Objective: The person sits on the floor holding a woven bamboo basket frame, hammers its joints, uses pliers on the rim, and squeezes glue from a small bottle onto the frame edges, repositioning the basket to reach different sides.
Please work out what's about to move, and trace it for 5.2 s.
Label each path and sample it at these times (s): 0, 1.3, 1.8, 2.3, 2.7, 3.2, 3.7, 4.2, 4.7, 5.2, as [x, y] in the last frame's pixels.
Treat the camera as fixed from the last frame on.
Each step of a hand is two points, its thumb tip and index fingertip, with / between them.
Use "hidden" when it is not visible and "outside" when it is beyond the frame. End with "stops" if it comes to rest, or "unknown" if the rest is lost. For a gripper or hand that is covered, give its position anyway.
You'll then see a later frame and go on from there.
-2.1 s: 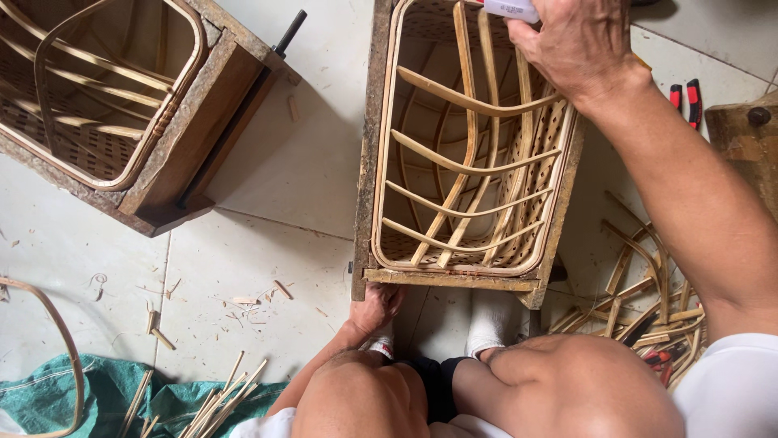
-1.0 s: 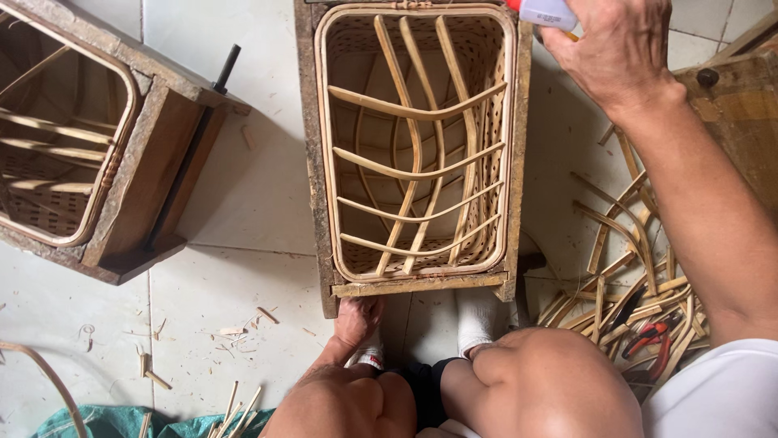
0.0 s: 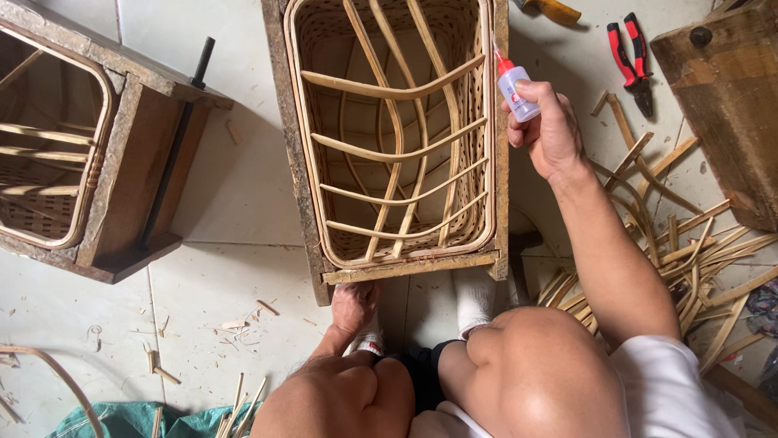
small glue bottle with red nozzle: [515, 90] [515, 213] [531, 247] [538, 221] [543, 214] [549, 178] [520, 172] [489, 244] [486, 252] [462, 251]
woven basket in wooden mold with three lengthwise ribs: [393, 134] [404, 138] [403, 183] stops
left hand: [377, 282]/[372, 295] [375, 277]/[366, 290] [377, 398]/[372, 373] [392, 427]/[392, 405] [399, 421]/[399, 401] [404, 415]/[404, 398] [362, 334]/[365, 330] [357, 405]/[361, 396] [347, 412]/[354, 405] [330, 284]/[324, 289]
right hand: [526, 83]/[509, 103] [523, 214]/[509, 222] [526, 259]/[531, 242] [555, 226]/[550, 210] [558, 215]/[548, 204] [577, 181]/[568, 175] [544, 158]/[533, 155] [496, 257]/[493, 232] [492, 264]/[497, 244] [464, 259]/[467, 240]

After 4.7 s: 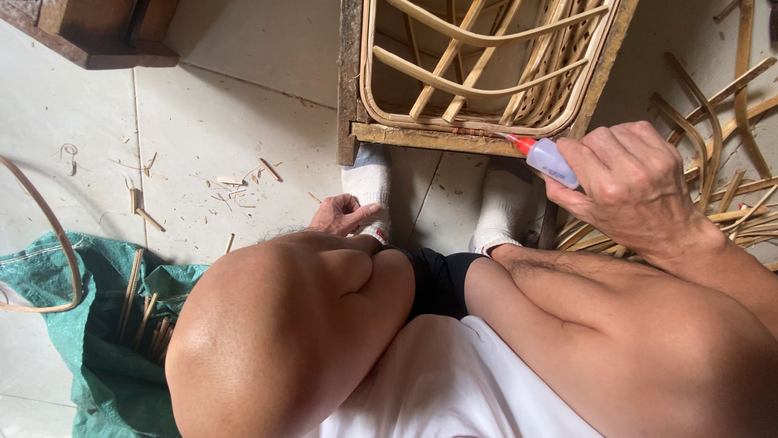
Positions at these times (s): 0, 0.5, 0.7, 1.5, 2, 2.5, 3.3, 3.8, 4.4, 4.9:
small glue bottle with red nozzle: [550, 161] [524, 152] [501, 145] [590, 46] outside outside outside outside outside outside
woven basket in wooden mold with three lengthwise ribs: [480, 43] [480, 43] [480, 43] outside outside outside outside outside outside outside
left hand: [363, 293]/[372, 288] [344, 168]/[335, 174] [355, 161]/[326, 122] [385, 145]/[339, 74] [338, 138]/[314, 67] [317, 144]/[293, 89] [321, 158]/[299, 99] [318, 157]/[294, 100] [314, 158]/[290, 101] [300, 152]/[278, 105]
right hand: [550, 176]/[569, 151] [521, 163]/[535, 138] [500, 152]/[511, 131] [584, 76]/[597, 14] outside outside outside outside outside outside

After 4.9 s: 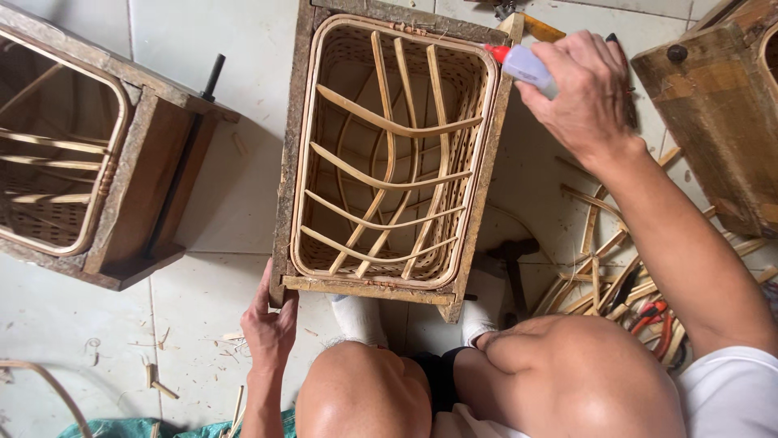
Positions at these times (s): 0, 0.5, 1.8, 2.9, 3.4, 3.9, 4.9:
small glue bottle with red nozzle: [525, 67] [555, 99] [557, 157] stops
woven basket in wooden mold with three lengthwise ribs: [394, 156] [389, 168] [440, 163] [378, 151] [280, 110] [241, 119] [148, 161]
woven basket in dark wooden mold with arched ribs: [79, 152] [79, 152] [15, 130] hidden hidden hidden outside
yellow-handled knife: [541, 29] [541, 29] [541, 29] [541, 29] [541, 29] [532, 38] [514, 55]
black pruning shears: [501, 6] [501, 6] [501, 6] [501, 6] [501, 6] [505, 15] [510, 29]
left hand: [293, 290]/[270, 259] [277, 293]/[258, 266] [84, 209]/[14, 207] [270, 269]/[242, 245] [219, 242]/[252, 235] [140, 258]/[207, 241] [133, 242]/[114, 264]
right hand: [530, 88]/[538, 61] [539, 116]/[562, 99] [525, 211]/[522, 221] [493, 178]/[463, 183] [442, 24]/outside [422, 112]/[423, 86] [521, 55]/[521, 34]

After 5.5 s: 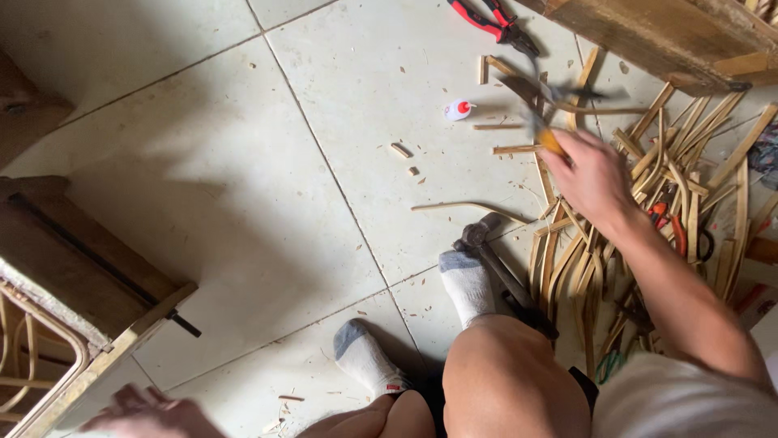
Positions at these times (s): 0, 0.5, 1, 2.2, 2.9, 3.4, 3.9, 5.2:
woven basket in wooden mold with two lengthwise ribs: [669, 36] [669, 36] [669, 36] [620, 5] [444, 10] [284, 165] [319, 225] [333, 224]
hammer with dark metal head: [481, 237] [481, 237] [481, 237] [481, 237] [481, 237] [481, 237] [481, 237] [469, 193]
red and black pliers: [496, 24] [496, 24] [466, 11] [521, 87] stops
yellow-handled knife: [546, 136] [586, 223] [572, 220] stops
black pruning shears: [553, 94] [590, 178] [582, 184] stops
left hand: [95, 406]/[94, 405] [345, 334]/[322, 319] [353, 336]/[331, 320] [349, 328]/[329, 313] [348, 309]/[324, 296] [294, 266]/[232, 234] [333, 284]/[302, 273] [344, 308]/[357, 279]
right hand: [546, 156]/[545, 144] [584, 190]/[596, 179] [466, 25]/outside outside [324, 104]/[351, 84] [350, 269]/[349, 246] [394, 177]/[401, 131] [483, 215]/[496, 218]

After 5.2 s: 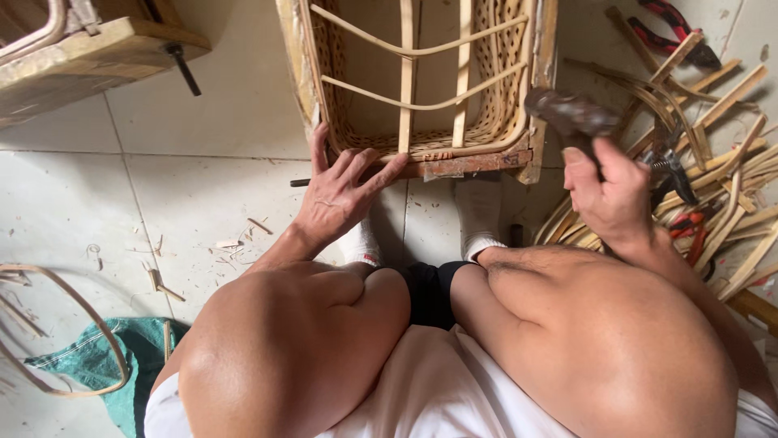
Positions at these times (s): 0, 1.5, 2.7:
woven basket in wooden mold with two lengthwise ribs: [423, 67] [441, 70] [462, 31]
hammer with dark metal head: [571, 117] [451, 158] outside
left hand: [365, 181]/[403, 153] [337, 121]/[306, 79] [295, 119]/[321, 89]
right hand: [571, 148]/[576, 160] [482, 186]/[463, 149] [345, 20]/outside

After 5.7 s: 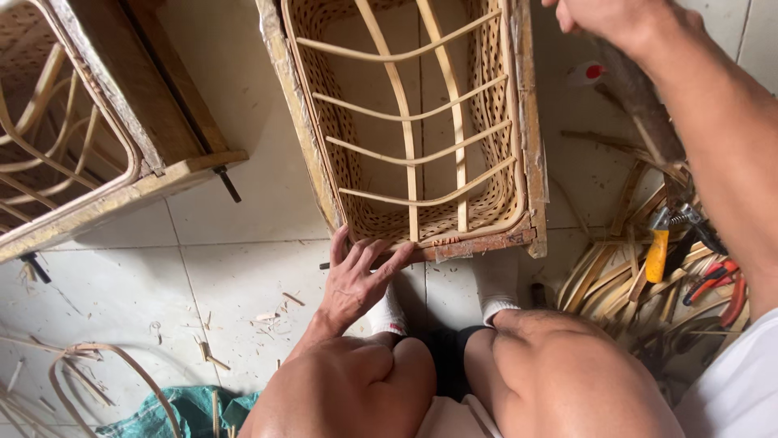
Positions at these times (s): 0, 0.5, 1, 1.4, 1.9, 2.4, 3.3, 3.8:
woven basket in wooden mold with two lengthwise ribs: [407, 116] [407, 115] [408, 116] [410, 126] [426, 141] [435, 149] [458, 116] [450, 119]
hammer with dark metal head: [632, 85] [634, 98] [636, 111] [657, 156] [572, 153] [552, 212] [347, 210] [428, 228]
left hand: [386, 264]/[411, 241] [403, 263]/[393, 232] [387, 258]/[363, 230] [347, 233]/[331, 205] [343, 196]/[324, 172] [349, 204]/[323, 168] [311, 215]/[348, 188] [346, 215]/[323, 187]

